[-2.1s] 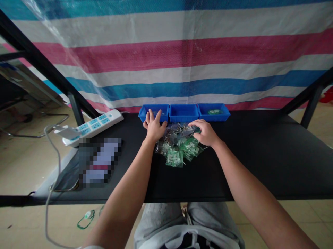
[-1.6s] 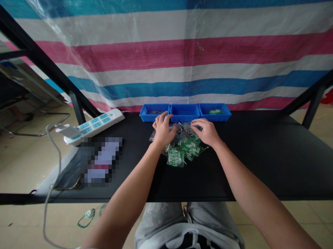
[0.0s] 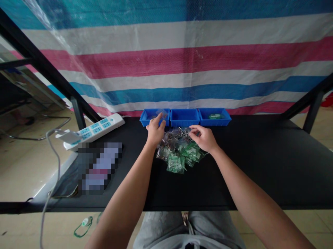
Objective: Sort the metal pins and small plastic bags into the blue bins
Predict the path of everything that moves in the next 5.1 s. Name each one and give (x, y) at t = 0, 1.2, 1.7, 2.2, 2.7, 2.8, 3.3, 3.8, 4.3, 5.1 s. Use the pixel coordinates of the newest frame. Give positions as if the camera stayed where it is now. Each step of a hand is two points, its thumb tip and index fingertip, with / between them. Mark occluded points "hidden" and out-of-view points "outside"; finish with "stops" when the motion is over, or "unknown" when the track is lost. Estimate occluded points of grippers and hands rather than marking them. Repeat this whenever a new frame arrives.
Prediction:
small clear plastic bag: (162, 115) (155, 117) (155, 117) (155, 117) (155, 117) (155, 117) hidden hidden hidden hidden
small clear plastic bag: hidden (182, 141) (186, 135) (184, 132) (185, 126) (182, 125) (157, 116) stops
left hand: (164, 121)/(163, 114) (173, 137)/(181, 133) (186, 135)/(186, 129) (180, 132)/(185, 134) (182, 130)/(180, 128) (178, 129)/(178, 130) (160, 123)/(157, 114) (174, 132)/(177, 130) (180, 136)/(185, 135) (187, 135)/(187, 134)
right hand: (189, 133)/(188, 128) (183, 148)/(183, 141) (188, 132)/(187, 132) (187, 134)/(187, 136) (189, 131)/(190, 122) (189, 131)/(190, 123) (189, 135)/(186, 132) (190, 135)/(186, 130) (187, 140)/(182, 134) (188, 131)/(190, 129)

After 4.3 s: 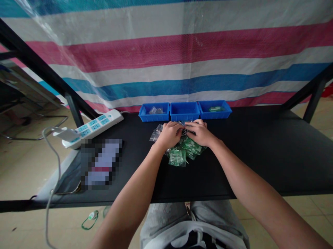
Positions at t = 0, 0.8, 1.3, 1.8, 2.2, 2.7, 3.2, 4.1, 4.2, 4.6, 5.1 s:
small clear plastic bag: hidden (184, 127) (184, 127) (182, 127) (153, 112) stops
metal pin: hidden (190, 124) (189, 124) (188, 126) (191, 111) (181, 113) stops
left hand: (180, 130)/(186, 129) (187, 128)/(188, 128) (185, 126)/(187, 126) (184, 126)/(185, 130) (155, 117)/(156, 116) (167, 144)/(163, 123) (174, 158)/(172, 125) (179, 154)/(175, 122) (179, 154)/(175, 122) (178, 151)/(174, 122) (176, 131)/(172, 121)
right hand: (187, 133)/(182, 128) (189, 124)/(191, 122) (189, 121)/(191, 125) (189, 127)/(190, 129) (192, 113)/(191, 112) (191, 135)/(190, 126) (186, 139)/(186, 121) (190, 128)/(190, 121) (192, 127)/(193, 121) (199, 125)/(198, 124) (204, 123)/(204, 121)

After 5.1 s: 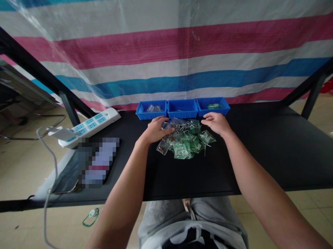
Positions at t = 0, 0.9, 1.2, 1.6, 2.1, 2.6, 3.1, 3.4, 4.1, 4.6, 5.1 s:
small clear plastic bag: (169, 125) (182, 122) (180, 123) (163, 113) (155, 108) stops
left hand: (174, 129)/(169, 119) (180, 123)/(180, 121) (178, 122)/(179, 123) (162, 116)/(163, 115) (158, 115)/(154, 108) (174, 126)/(180, 121) (174, 132)/(180, 127) (168, 135)/(170, 134) (183, 125)/(183, 127) (181, 126)/(182, 124) (168, 119)/(168, 114)
right hand: (202, 121)/(202, 118) (187, 125)/(184, 122) (187, 129)/(183, 123) (191, 124)/(188, 122) (194, 124)/(190, 122) (189, 123)/(185, 121) (187, 125)/(188, 128) (191, 122)/(191, 125) (187, 124)/(187, 124) (186, 126)/(187, 126) (191, 120)/(189, 110)

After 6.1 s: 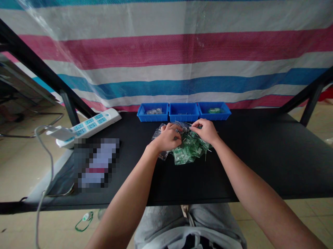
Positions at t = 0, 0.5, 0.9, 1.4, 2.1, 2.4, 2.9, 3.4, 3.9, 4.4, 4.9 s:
metal pin: (189, 124) (186, 129) (187, 127) (194, 112) (189, 113) stops
left hand: (179, 140)/(180, 145) (184, 127)/(185, 133) (183, 128)/(183, 129) (171, 124)/(171, 118) (179, 130)/(179, 123) (180, 130)/(180, 126) (172, 127)/(176, 126) (176, 129)/(181, 126) (186, 130)/(187, 128) (185, 128)/(186, 131) (183, 128)/(184, 127)
right hand: (191, 127)/(192, 128) (187, 132)/(190, 130) (189, 129)/(188, 128) (195, 124)/(193, 115) (195, 124)/(194, 117) (188, 132)/(186, 126) (188, 130)/(188, 130) (188, 132)/(189, 132) (188, 127)/(190, 124) (188, 125)/(189, 123) (189, 128)/(190, 129)

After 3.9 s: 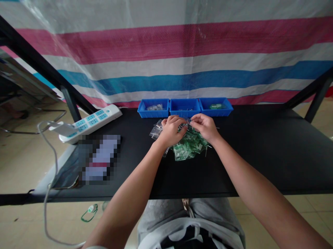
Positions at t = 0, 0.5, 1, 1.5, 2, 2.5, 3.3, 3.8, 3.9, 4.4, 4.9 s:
metal pin: hidden hidden hidden hidden hidden (186, 127) (186, 121) (185, 122) (185, 121) (192, 110) (188, 109)
left hand: (187, 126)/(187, 124) (186, 124)/(187, 127) (183, 125)/(184, 124) (170, 123)/(173, 117) (176, 125)/(179, 121) (177, 125)/(181, 123) (182, 121)/(181, 126) (182, 120)/(181, 130) (182, 120)/(181, 128) (174, 118)/(175, 117) (173, 122)/(174, 117)
right hand: (189, 123)/(191, 120) (188, 121)/(190, 120) (190, 124)/(190, 125) (195, 121)/(195, 111) (192, 125)/(189, 122) (187, 127)/(185, 128) (188, 121)/(188, 122) (187, 123)/(187, 125) (187, 124)/(186, 122) (193, 120)/(192, 113) (193, 122)/(193, 111)

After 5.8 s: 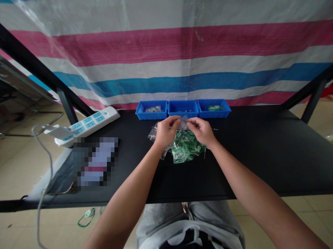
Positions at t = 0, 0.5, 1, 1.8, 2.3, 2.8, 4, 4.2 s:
small clear plastic bag: (183, 123) (183, 122) (180, 120) (154, 109) stops
small clear plastic bag: hidden hidden hidden hidden (185, 126) (188, 118) stops
left hand: (179, 120)/(181, 118) (180, 124)/(182, 126) (175, 119)/(175, 119) (162, 121)/(165, 114) (175, 129)/(182, 124) (176, 125)/(177, 116) (182, 124)/(182, 120) (180, 122)/(181, 119)
right hand: (187, 124)/(186, 122) (187, 125)/(187, 125) (187, 125)/(187, 123) (192, 127)/(188, 124) (184, 132)/(181, 128) (187, 125)/(184, 119) (187, 124)/(189, 122) (190, 120)/(193, 115)

